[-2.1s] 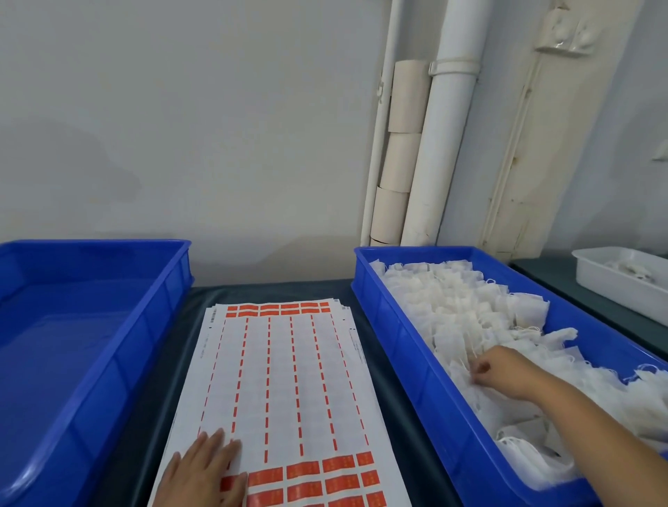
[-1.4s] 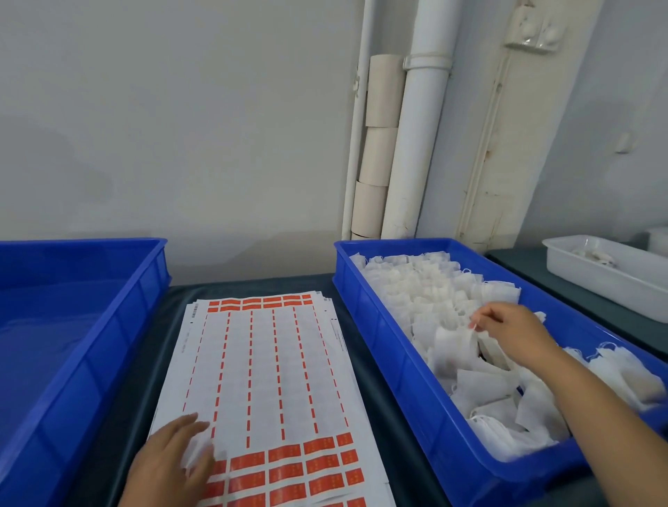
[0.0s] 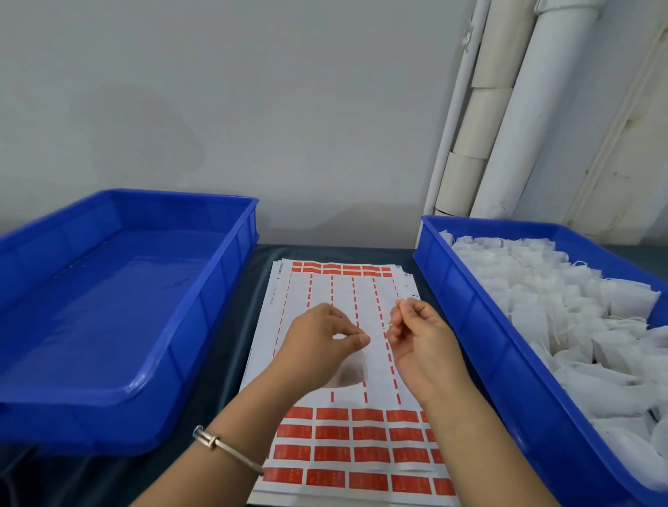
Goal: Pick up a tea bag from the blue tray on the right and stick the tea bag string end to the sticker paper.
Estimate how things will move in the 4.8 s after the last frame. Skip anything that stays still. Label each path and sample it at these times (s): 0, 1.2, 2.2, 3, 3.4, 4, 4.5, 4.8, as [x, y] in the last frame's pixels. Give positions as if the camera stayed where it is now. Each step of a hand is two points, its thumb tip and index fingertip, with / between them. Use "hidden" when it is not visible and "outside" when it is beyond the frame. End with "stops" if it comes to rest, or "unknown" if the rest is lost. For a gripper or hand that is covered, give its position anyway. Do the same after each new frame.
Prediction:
white tea bag with string: [348, 371] [389, 343] [342, 359] [353, 339] [359, 329] [366, 353] [365, 358] [371, 354]
left hand: [370, 331]/[371, 334] [342, 312]/[351, 321] [338, 314]/[340, 325] [354, 297]/[357, 306] [361, 323]/[350, 283] [367, 336]/[372, 324] [357, 324]/[360, 332] [331, 319]/[334, 318]
right hand: [399, 302]/[390, 299] [380, 313]/[371, 318] [325, 338]/[336, 323] [351, 326]/[361, 319] [352, 323]/[352, 323] [360, 327]/[345, 327] [357, 333]/[354, 336] [367, 326]/[362, 336]

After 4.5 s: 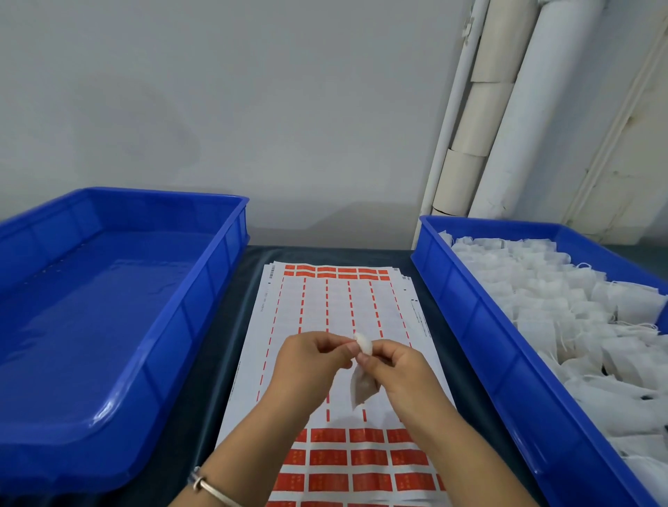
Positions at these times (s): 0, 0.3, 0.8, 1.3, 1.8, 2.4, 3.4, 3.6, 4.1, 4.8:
white tea bag with string: [363, 376] [370, 371] [370, 380] [374, 376] [388, 401] [387, 409] [470, 454] [467, 454] stops
left hand: [354, 337]/[358, 347] [326, 332]/[329, 331] [359, 345]/[357, 360] [366, 345]/[364, 325] [336, 324]/[342, 312] [379, 347]/[384, 342] [437, 417]/[434, 401] [435, 420]/[431, 402] [434, 414]/[432, 400] [433, 415]/[430, 400]
right hand: [354, 347]/[351, 351] [366, 339]/[360, 350] [366, 344]/[359, 353] [370, 342]/[364, 349] [369, 365]/[370, 346] [400, 384]/[388, 391] [456, 401]/[447, 410] stops

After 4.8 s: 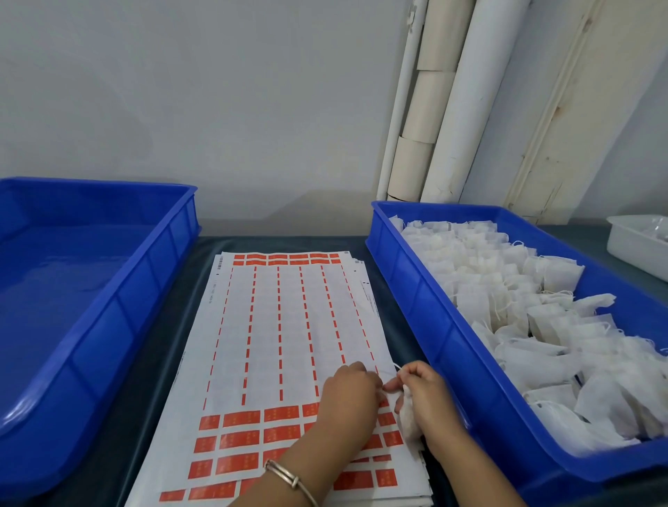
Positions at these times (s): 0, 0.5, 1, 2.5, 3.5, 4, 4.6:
left hand: [380, 387]/[378, 374] [378, 388]/[377, 378] [379, 384]/[380, 379] [384, 396]/[379, 385] [382, 395]/[380, 377] [384, 389]/[383, 385] [370, 378]/[383, 370]

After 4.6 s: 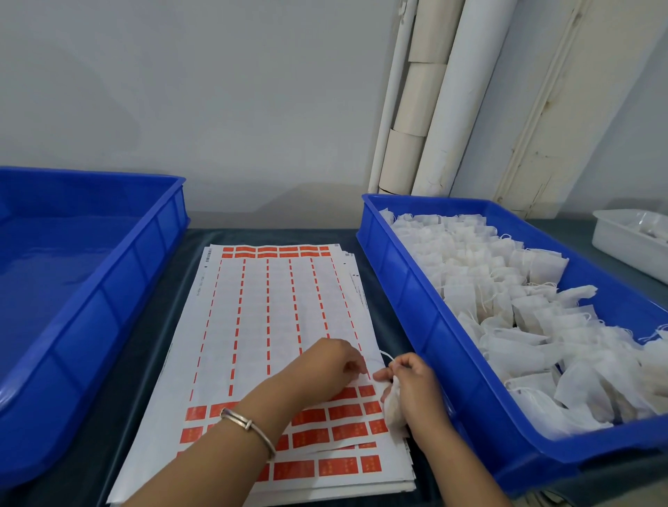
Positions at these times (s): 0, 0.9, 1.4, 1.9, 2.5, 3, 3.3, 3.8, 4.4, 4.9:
white tea bag with string: [394, 409] [393, 407] [391, 408] [391, 409] [391, 409] [392, 408] [394, 409] [380, 401] [399, 421] [395, 415]
white sheet of red stickers: [283, 331] [283, 331] [283, 331] [283, 331] [283, 331] [283, 331] [283, 331] [283, 331] [276, 326] [266, 315]
small red sticker with white back: [361, 392] [361, 392] [361, 392] [361, 392] [361, 392] [361, 392] [361, 392] [361, 392] [361, 392] [318, 375]
left hand: [357, 367]/[371, 359] [370, 372]/[372, 362] [362, 382]/[359, 373] [365, 383]/[362, 374] [363, 391]/[359, 375] [364, 384]/[365, 368] [354, 379]/[358, 360] [260, 428]/[248, 363] [254, 409]/[248, 360] [226, 378]/[225, 342]
right hand: [395, 365]/[384, 371] [394, 365]/[384, 371] [395, 369]/[384, 372] [394, 368]/[383, 372] [394, 367]/[383, 373] [395, 367]/[384, 373] [393, 365]/[385, 371] [373, 353]/[369, 357] [355, 380]/[362, 386] [342, 375]/[347, 375]

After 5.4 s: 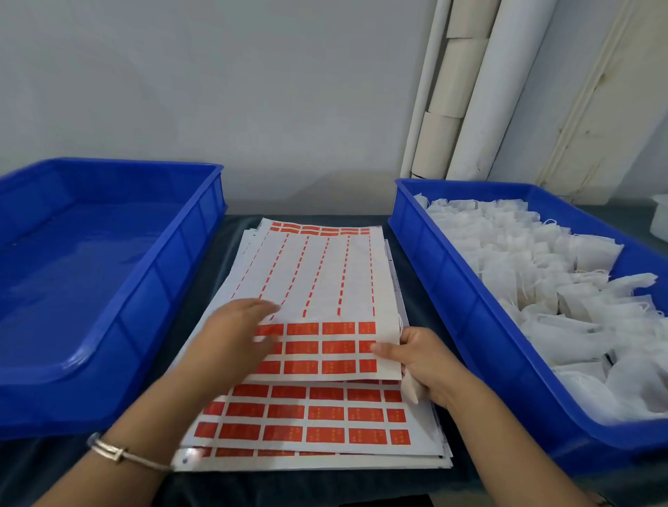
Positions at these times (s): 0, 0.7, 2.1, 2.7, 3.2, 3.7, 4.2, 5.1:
white tea bag with string: [411, 388] [416, 387] [422, 398] [432, 388] [374, 350] [372, 350] [398, 362] [393, 365]
small red sticker with white back: [358, 327] [365, 332] [340, 313] [319, 329] [340, 384] [356, 365] [342, 360] [294, 307]
left hand: [283, 333]/[287, 300] [372, 333]/[375, 316] [326, 296]/[327, 296] [304, 318]/[313, 324] [346, 354]/[348, 362] [359, 345]/[362, 354] [341, 343]/[346, 356] [288, 296]/[296, 297]
right hand: [368, 345]/[368, 342] [374, 337]/[370, 330] [381, 346]/[378, 340] [404, 324]/[404, 338] [353, 292]/[342, 295] [344, 284]/[331, 293] [337, 315]/[333, 322] [350, 309]/[346, 308]

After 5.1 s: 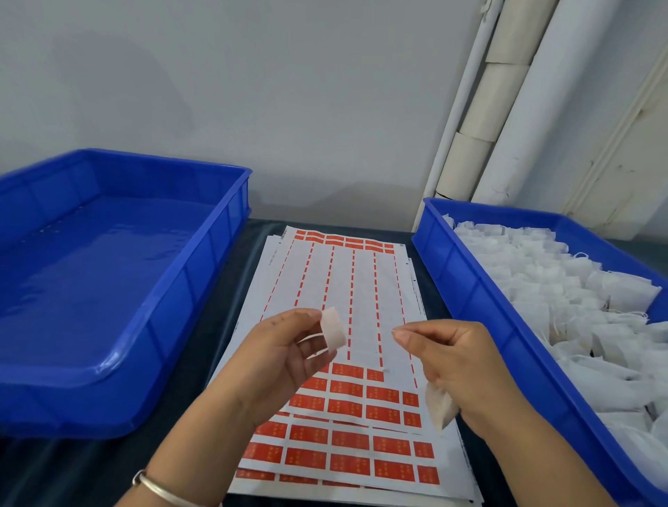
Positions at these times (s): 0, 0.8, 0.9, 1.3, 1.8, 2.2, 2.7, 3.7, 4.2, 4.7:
white tea bag with string: [440, 404] [430, 405] [430, 405] [428, 401] [432, 401] [425, 408] [408, 418] hidden hidden hidden
small red sticker with white back: [333, 328] [357, 345] [358, 346] [364, 341] [363, 336] [366, 338] [367, 334] hidden hidden hidden
left hand: [325, 315]/[331, 317] [350, 318]/[358, 329] [351, 319]/[360, 330] [353, 320]/[363, 332] [355, 340]/[363, 335] [359, 339]/[370, 338] [364, 344]/[374, 342] unknown
right hand: [394, 337]/[389, 336] [363, 337]/[367, 347] [361, 337]/[367, 347] [367, 335]/[371, 345] [375, 333]/[368, 337] [364, 345]/[363, 331] [374, 336]/[366, 333] unknown

